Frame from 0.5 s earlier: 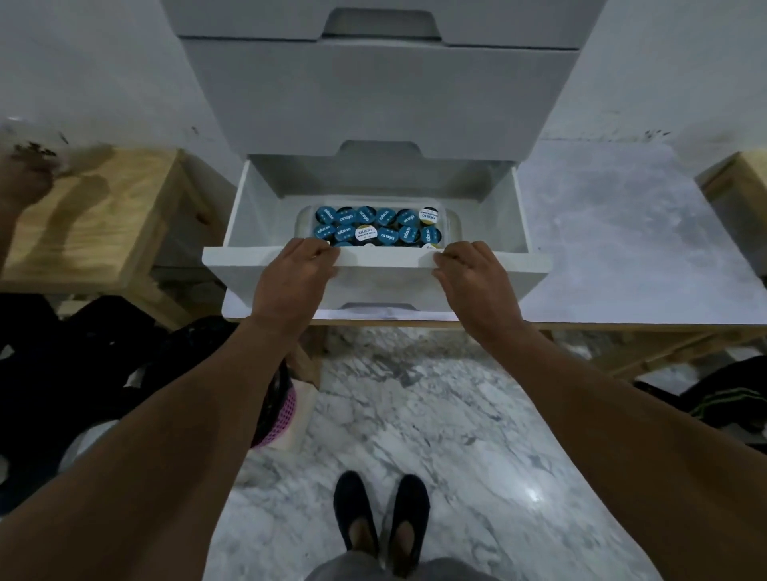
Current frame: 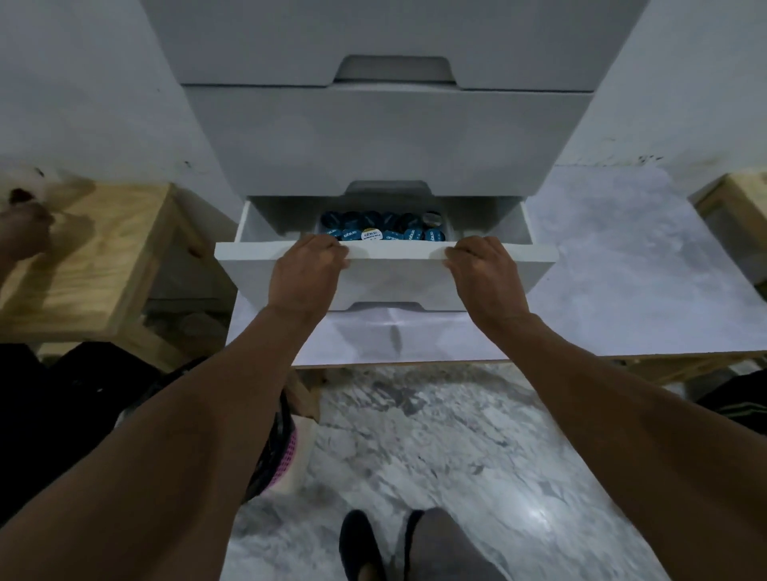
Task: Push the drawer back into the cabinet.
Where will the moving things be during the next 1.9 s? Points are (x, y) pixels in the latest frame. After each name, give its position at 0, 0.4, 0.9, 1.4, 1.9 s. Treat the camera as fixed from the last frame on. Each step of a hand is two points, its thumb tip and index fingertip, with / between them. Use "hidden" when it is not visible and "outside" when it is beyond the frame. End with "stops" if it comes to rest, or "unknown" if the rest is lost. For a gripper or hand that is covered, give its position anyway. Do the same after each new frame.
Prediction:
white plastic drawer: (387, 271) (387, 236) (388, 226) (384, 219) (385, 217)
left hand: (340, 268)/(337, 255) (338, 224)/(334, 227) (347, 219)/(327, 142) (345, 205)/(322, 137) (346, 197)/(325, 140)
right hand: (452, 274)/(455, 258) (454, 224)/(457, 232) (445, 219)/(460, 160) (442, 211)/(461, 162) (448, 199)/(463, 162)

